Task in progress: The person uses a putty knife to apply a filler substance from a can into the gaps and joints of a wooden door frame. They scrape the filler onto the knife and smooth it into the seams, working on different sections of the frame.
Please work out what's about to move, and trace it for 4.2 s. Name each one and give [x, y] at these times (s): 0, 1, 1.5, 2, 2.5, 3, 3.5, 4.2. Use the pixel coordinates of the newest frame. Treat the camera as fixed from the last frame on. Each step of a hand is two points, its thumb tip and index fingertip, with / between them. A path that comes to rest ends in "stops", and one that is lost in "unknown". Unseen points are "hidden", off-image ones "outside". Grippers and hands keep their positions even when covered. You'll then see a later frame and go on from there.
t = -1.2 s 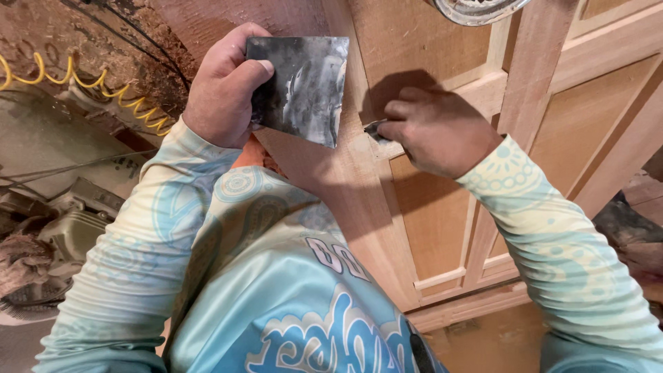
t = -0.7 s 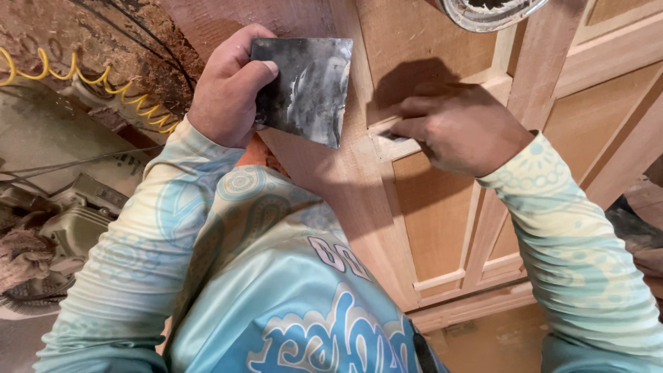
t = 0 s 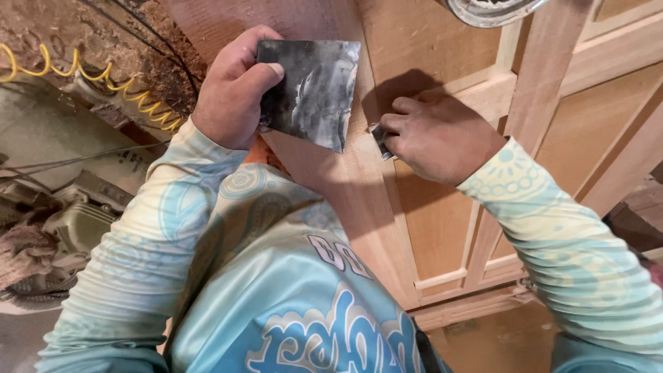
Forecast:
wide square metal scraper: [309, 92] [314, 96] [303, 92] [301, 96] [297, 96] [299, 91] [340, 95] [378, 144]
narrow metal putty scraper: [385, 140] [396, 136] [385, 119] [387, 126] [402, 126] [409, 123] [428, 135] [457, 105]
left hand: [277, 71]/[283, 57] [283, 77]/[290, 65] [274, 73]/[281, 62] [272, 78]/[279, 67] [267, 79]/[274, 68] [268, 72]/[275, 62] [314, 90]/[316, 79] [346, 114]/[358, 105]
right hand: [405, 152]/[404, 147] [418, 142]/[400, 134] [410, 129]/[387, 111] [411, 132]/[385, 119] [406, 154]/[384, 134] [417, 156]/[392, 137] [437, 150]/[450, 118] [485, 85]/[464, 53]

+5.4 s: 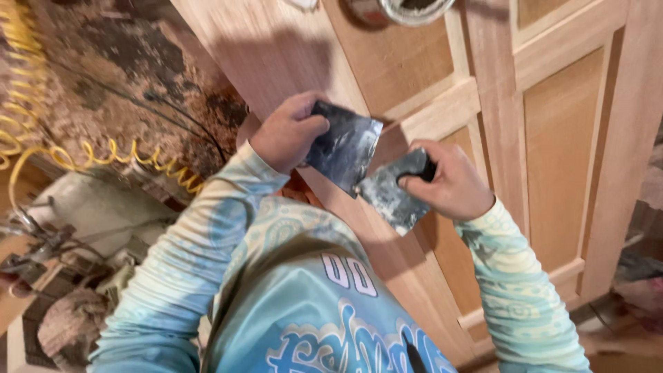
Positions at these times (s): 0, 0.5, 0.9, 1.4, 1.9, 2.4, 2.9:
wide square metal scraper: [342, 145] [310, 130] [312, 131] [309, 137] [309, 140] [311, 142] [313, 145]
narrow metal putty scraper: [398, 191] [422, 138] [396, 144] [383, 156] [398, 157] [397, 155] [385, 161]
left hand: [324, 125]/[336, 118] [290, 112]/[296, 107] [295, 113]/[301, 106] [292, 118]/[299, 109] [293, 122]/[300, 116] [297, 124]/[304, 117] [297, 127]/[305, 121]
right hand: [405, 183]/[411, 175] [432, 142]/[419, 130] [414, 154]/[395, 140] [404, 171]/[385, 157] [414, 168]/[394, 154] [408, 179]/[393, 161] [405, 172]/[389, 162]

